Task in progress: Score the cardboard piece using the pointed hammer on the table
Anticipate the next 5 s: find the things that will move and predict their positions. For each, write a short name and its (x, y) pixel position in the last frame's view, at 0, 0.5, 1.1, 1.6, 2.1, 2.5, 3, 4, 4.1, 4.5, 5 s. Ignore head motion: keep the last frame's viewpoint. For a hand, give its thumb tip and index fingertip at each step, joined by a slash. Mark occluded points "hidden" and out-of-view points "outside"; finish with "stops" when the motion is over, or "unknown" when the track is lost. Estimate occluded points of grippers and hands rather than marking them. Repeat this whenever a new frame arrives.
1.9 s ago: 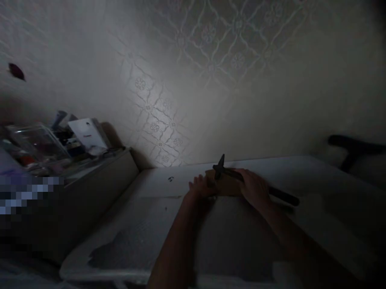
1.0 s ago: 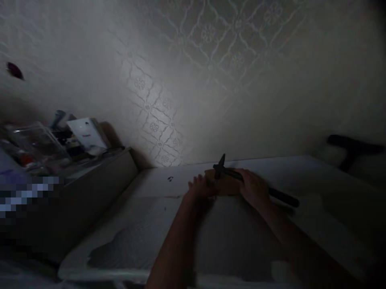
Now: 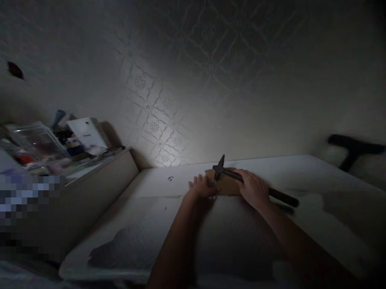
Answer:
dark pointed hammer: (247, 181) (247, 180) (247, 180) (247, 180) (247, 179) (253, 182) (261, 186) (264, 191) stops
right hand: (240, 180)/(234, 172) (240, 180)/(234, 172) (240, 180)/(234, 172) (240, 180)/(234, 172) (241, 180)/(234, 172) (244, 179)/(241, 173) (252, 182)/(250, 180) (224, 191)/(223, 182) stops

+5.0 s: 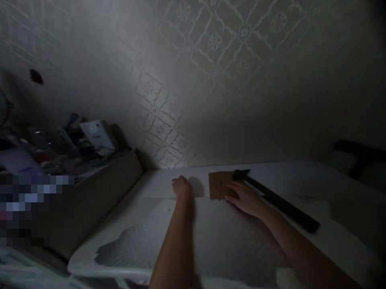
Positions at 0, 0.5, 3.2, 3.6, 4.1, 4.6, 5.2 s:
left hand: (184, 183)/(185, 181) (191, 183)/(194, 178) (219, 180)/(220, 179) (222, 183)/(225, 181) (221, 185)/(225, 183) stops
right hand: (226, 196)/(226, 187) (227, 193)/(225, 186) (252, 165)/(245, 161) (233, 186)/(226, 182) (230, 188)/(224, 184) stops

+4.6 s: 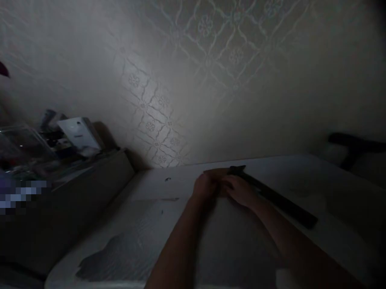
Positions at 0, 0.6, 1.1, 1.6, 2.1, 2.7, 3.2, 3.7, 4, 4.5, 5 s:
dark pointed hammer: (266, 190) (266, 190) (266, 190) (266, 190) (265, 190) (263, 182) (256, 177) (253, 179) stops
left hand: (217, 183)/(220, 181) (215, 184)/(220, 181) (215, 183)/(220, 181) (215, 184)/(218, 181) (213, 186)/(217, 181) (214, 185)/(217, 183) (214, 185)/(216, 182) (216, 191)/(208, 177) (217, 192)/(206, 180) stops
right hand: (226, 185)/(220, 182) (224, 186)/(219, 182) (224, 186)/(219, 182) (245, 178)/(248, 173) (250, 180)/(251, 180) (247, 176)/(246, 171) (243, 176)/(238, 170) (240, 178)/(234, 172) stops

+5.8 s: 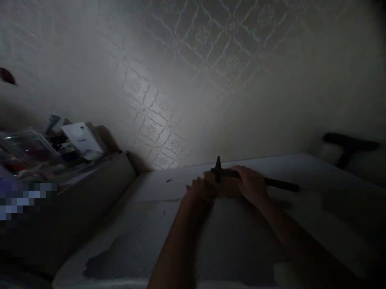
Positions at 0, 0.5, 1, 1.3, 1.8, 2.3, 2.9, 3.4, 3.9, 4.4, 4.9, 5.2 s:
left hand: (217, 192)/(206, 182) (218, 192)/(207, 182) (218, 192)/(207, 182) (218, 192)/(207, 182) (218, 192)/(207, 182) (218, 192)/(207, 183) (217, 192)/(207, 184) (218, 192)/(207, 184) (217, 192)/(207, 184) (218, 190)/(216, 183) stops

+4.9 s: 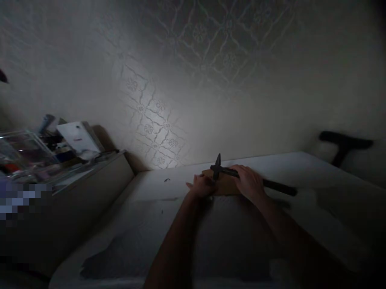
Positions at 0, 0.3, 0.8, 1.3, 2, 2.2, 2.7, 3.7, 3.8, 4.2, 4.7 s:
dark pointed hammer: (247, 177) (247, 177) (257, 181) (264, 183) (265, 186) stops
left hand: (217, 189)/(213, 184) (217, 189)/(213, 184) (215, 191)/(210, 179) (215, 184)/(207, 177) (179, 179)/(169, 177) (178, 181)/(172, 180) (172, 183)/(174, 181) (221, 176)/(217, 170) (220, 176)/(216, 170) (204, 176)/(205, 173) (207, 179)/(208, 177)
right hand: (236, 177)/(230, 171) (237, 177)/(229, 171) (242, 175)/(241, 172) (248, 176)/(248, 173) (219, 188)/(217, 178) (220, 188)/(218, 178) (220, 188)/(217, 181) (221, 177)/(217, 176) (220, 176)/(219, 177) (222, 180)/(217, 180) (220, 181)/(214, 182)

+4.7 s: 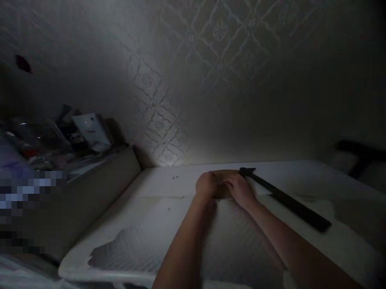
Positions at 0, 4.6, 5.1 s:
dark pointed hammer: (277, 193) (256, 179) (257, 179)
left hand: (214, 180)/(215, 178) (223, 190)/(224, 177) (224, 189)/(224, 176)
right hand: (227, 182)/(221, 183) (246, 179)/(238, 172) (246, 179)/(238, 172)

